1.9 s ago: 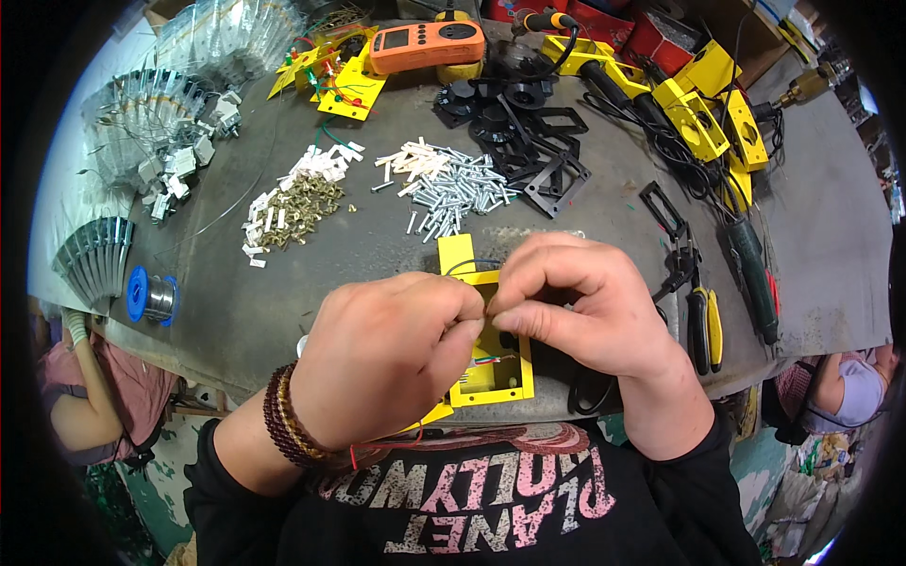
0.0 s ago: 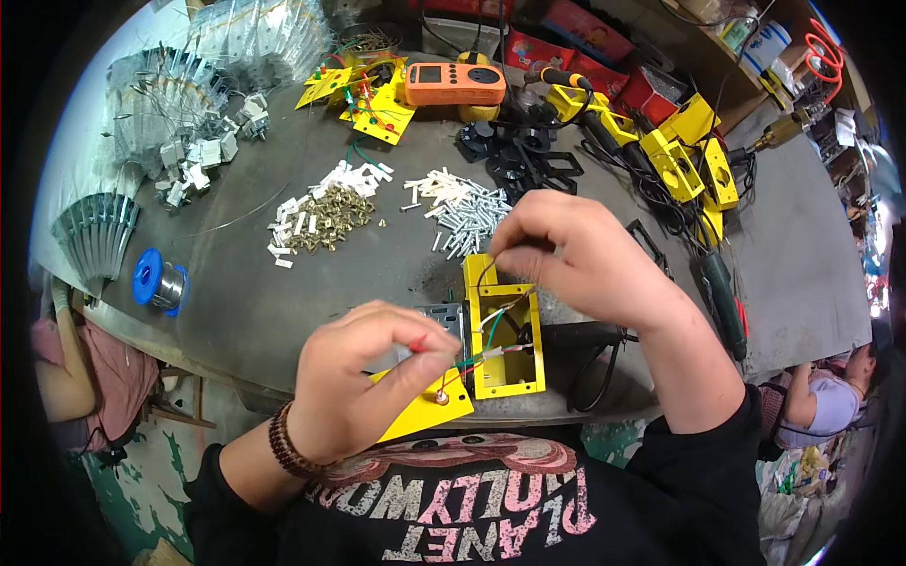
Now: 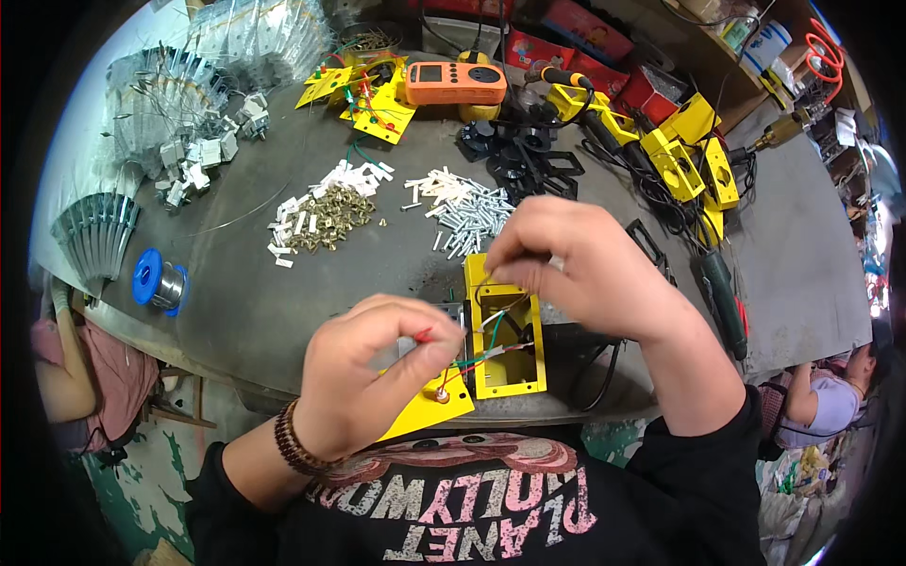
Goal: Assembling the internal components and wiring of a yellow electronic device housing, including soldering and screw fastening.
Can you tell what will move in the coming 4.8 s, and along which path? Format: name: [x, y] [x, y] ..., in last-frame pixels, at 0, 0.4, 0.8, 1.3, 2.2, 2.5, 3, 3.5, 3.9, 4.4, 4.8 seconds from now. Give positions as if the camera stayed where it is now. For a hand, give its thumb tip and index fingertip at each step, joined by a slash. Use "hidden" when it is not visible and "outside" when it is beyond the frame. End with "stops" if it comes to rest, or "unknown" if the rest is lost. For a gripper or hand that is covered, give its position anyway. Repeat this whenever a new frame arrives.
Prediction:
thin red wire: [423, 337] [458, 331] [498, 324] [514, 337] [519, 341] [524, 350] [533, 358] hidden hidden hidden hidden
thin black wire: [480, 286] [499, 342] [508, 336] [516, 330] [520, 324] [518, 316] [520, 334] hidden hidden hidden hidden
left hand: [451, 356]/[451, 347] [479, 337]/[485, 323] [481, 341]/[483, 324] [492, 343]/[482, 338] [493, 353]/[492, 337] [498, 357]/[502, 343] [497, 370]/[509, 358] [504, 383]/[511, 358] [505, 374]/[497, 362] [498, 381]/[495, 368] [504, 369]/[505, 352]
right hand: [506, 274]/[499, 261] [522, 336]/[494, 313] [527, 331]/[526, 306] [518, 323]/[544, 321] [535, 342]/[537, 327] [540, 356]/[539, 341] [552, 367]/[552, 360] [549, 365]/[549, 356] [544, 374]/[548, 366] [541, 382]/[546, 370] [549, 370]/[554, 364]

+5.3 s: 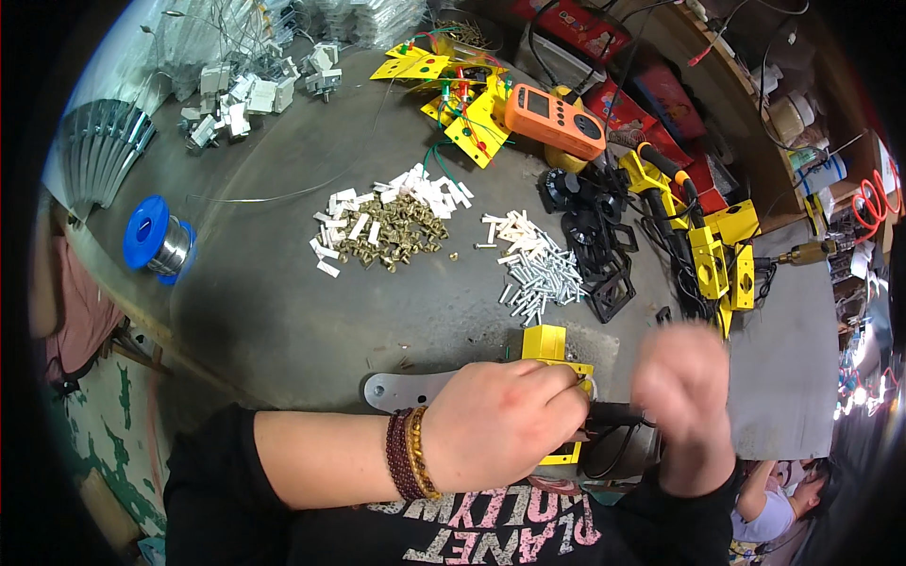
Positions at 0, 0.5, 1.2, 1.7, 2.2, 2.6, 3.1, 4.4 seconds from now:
small white insulating sleeve: hidden [491, 200] [598, 423] [593, 421] [583, 424] hidden hidden hidden
thin red wire: hidden hidden [576, 423] [576, 421] hidden hidden hidden [587, 438]
left hand: [565, 430]/[564, 417] [560, 429]/[558, 408] [547, 425]/[548, 418] [545, 426]/[550, 419] [545, 428]/[551, 419] [558, 441]/[568, 421] [566, 446]/[574, 422] [540, 441]/[568, 429]
right hand: [618, 375]/[643, 387] [496, 213]/[507, 209] [601, 435]/[606, 424] [594, 434]/[601, 424] [585, 436]/[592, 424] [581, 448]/[578, 428] [592, 445]/[603, 427] [589, 449]/[597, 439]

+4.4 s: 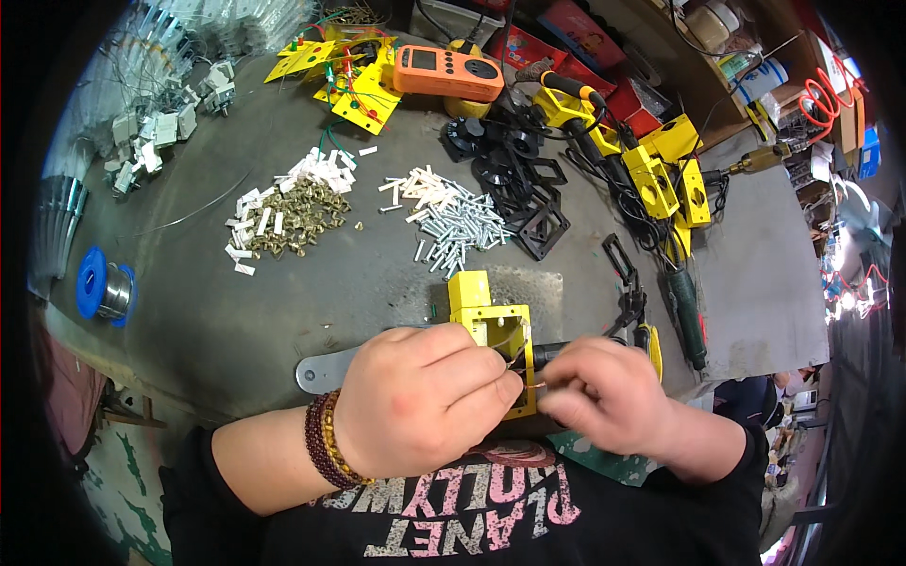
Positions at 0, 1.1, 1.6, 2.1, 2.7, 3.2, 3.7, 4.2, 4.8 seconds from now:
soldering iron with black and yellow handle: [548, 79] [548, 79] [548, 79] [548, 79] [643, 175] [626, 262] stops
strand of solder wire: [202, 207] [202, 207] [174, 222] [223, 131] [516, 496] [464, 313] [463, 321] [466, 321] [471, 329]
thin red wire: [532, 386] hidden [460, 393] stops
left hand: [483, 398]/[506, 380] [483, 385]/[500, 370] [124, 259]/[119, 245] [136, 192]/[143, 203] [540, 454]/[529, 445] [444, 325]/[429, 309] [418, 311]/[448, 300] [427, 312]/[450, 303] [429, 321]/[449, 311]
right hand: [539, 397]/[550, 386] [523, 392]/[560, 384] [795, 537]/[731, 537] [613, 122]/[620, 87] [712, 184]/[688, 166] [698, 223]/[667, 216] [715, 234]/[676, 218] stops

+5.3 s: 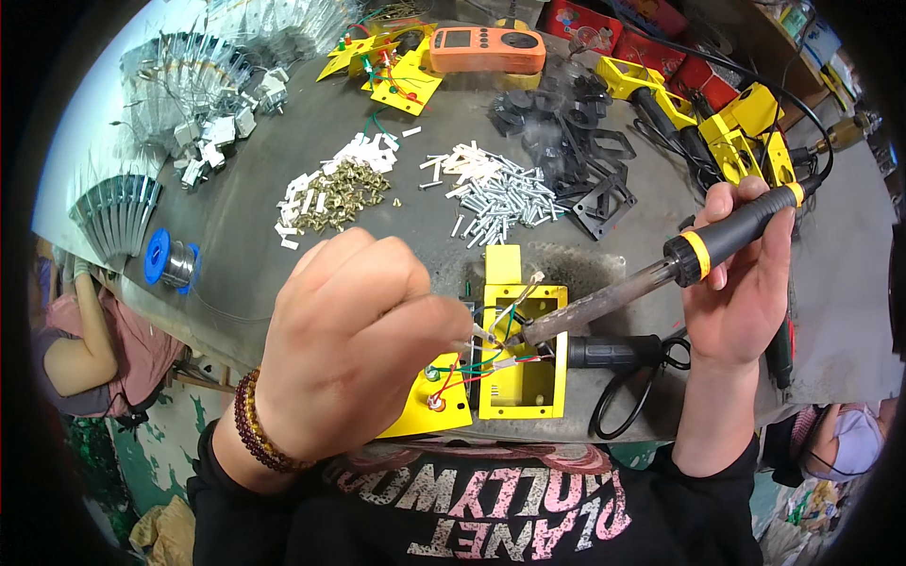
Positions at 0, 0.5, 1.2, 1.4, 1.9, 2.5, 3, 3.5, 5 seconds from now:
soldering iron with black and yellow handle: [687, 259] [692, 249] [709, 269] [704, 268] [704, 263] [703, 262] [715, 259] [698, 254] [590, 40]
strand of solder wire: [481, 334] [494, 322] [522, 390] [502, 369] [505, 364] [505, 362] [400, 322] [303, 279] [303, 279]
white sleeved wire joined to green lead: [522, 296] [522, 296] [522, 296] [522, 296] [522, 296] [522, 296] [522, 296] [522, 296] [545, 317]
left hand: [428, 344]/[439, 330] [437, 316]/[442, 308] [469, 415]/[502, 404] [469, 399]/[485, 401] [485, 392]/[485, 409] [488, 383]/[489, 403] [387, 385]/[391, 382] [382, 220]/[399, 167] [498, 381]/[509, 350]
right hand: [786, 216]/[742, 184] [797, 213]/[754, 179] [804, 210]/[762, 180] [801, 213]/[759, 184] [801, 213]/[759, 183] [797, 210]/[755, 179] [806, 207]/[765, 178] [788, 200]/[745, 176] [565, 317]/[551, 306]

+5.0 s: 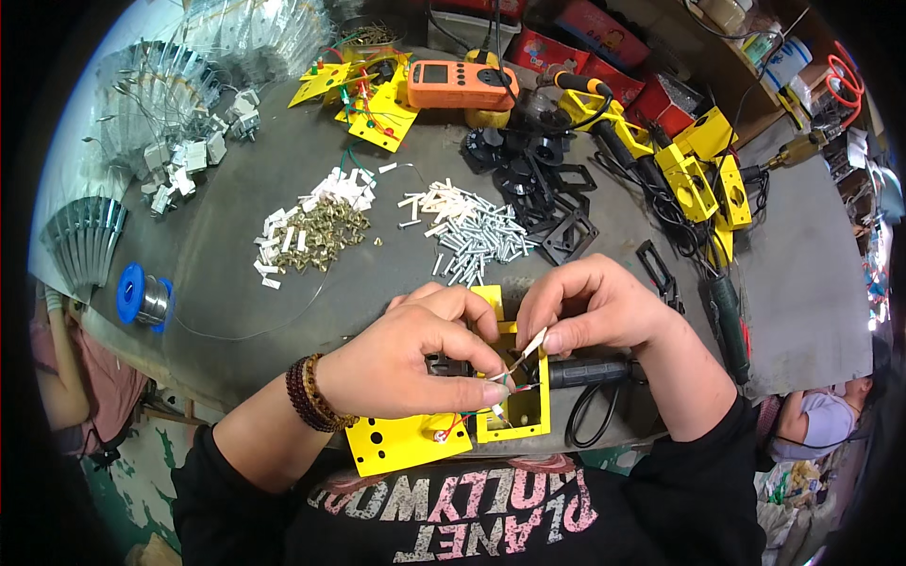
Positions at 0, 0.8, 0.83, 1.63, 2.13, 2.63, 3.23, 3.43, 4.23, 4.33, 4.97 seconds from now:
white sleeved wire joined to green lead: [529, 348] [504, 334] [504, 334] [504, 337] [500, 348] [504, 375] [516, 377] stops
red lead with short white sleeve: hidden hidden hidden hidden hidden [461, 382] [482, 345] [481, 346] [479, 359] [485, 354] [473, 344]
left hand: [487, 406]/[493, 378] [480, 375]/[473, 352] [481, 375]/[474, 351] [485, 361]/[480, 352] [476, 356]/[476, 351] [441, 389]/[467, 371] [475, 367]/[477, 349] [473, 365]/[469, 355] [463, 368]/[459, 296] [466, 368]/[459, 295] [472, 364]/[466, 350]
right hand: [543, 346]/[530, 336] [520, 341]/[514, 326] [519, 343]/[514, 327] [526, 347]/[524, 333] [529, 355]/[526, 340] [538, 365]/[529, 357] [527, 382]/[510, 367] [503, 365]/[497, 340] [511, 367]/[491, 354] [522, 366]/[510, 343] [556, 381]/[567, 356]

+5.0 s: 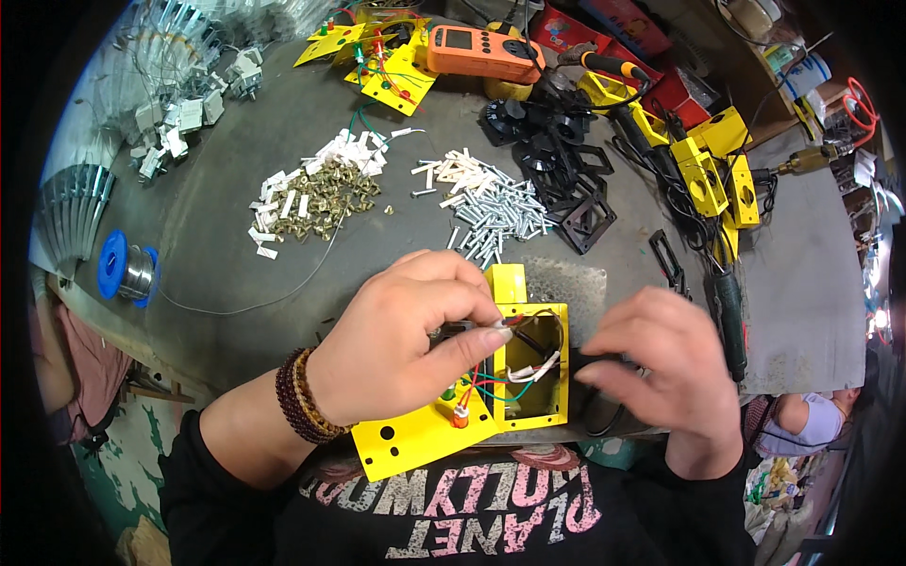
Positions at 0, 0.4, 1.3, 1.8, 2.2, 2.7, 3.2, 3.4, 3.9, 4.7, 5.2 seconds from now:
small white insulating sleeve: [521, 375] [521, 396] [525, 402] stops
thin red wire: [490, 382] [489, 398] [494, 409] stops
red lead with short white sleeve: [500, 325] [514, 362] stops
left hand: [493, 347]/[486, 331] [444, 478]/[457, 336] [302, 85]/[297, 63] [251, 88]/[235, 69] [349, 75]/[315, 2] [450, 414]/[483, 396] [494, 403]/[540, 391] [490, 420]/[515, 410] [364, 400]/[409, 297] [388, 459]/[405, 407] [392, 459]/[405, 406]
right hand: [582, 368]/[597, 342] [564, 413]/[561, 396] [560, 442]/[586, 402] [571, 433]/[594, 407] [662, 240]/[574, 184] [637, 430]/[595, 416] [625, 425]/[599, 401] [631, 428]/[596, 390] [683, 434]/[660, 391] [608, 427]/[569, 383] [603, 432]/[560, 391]

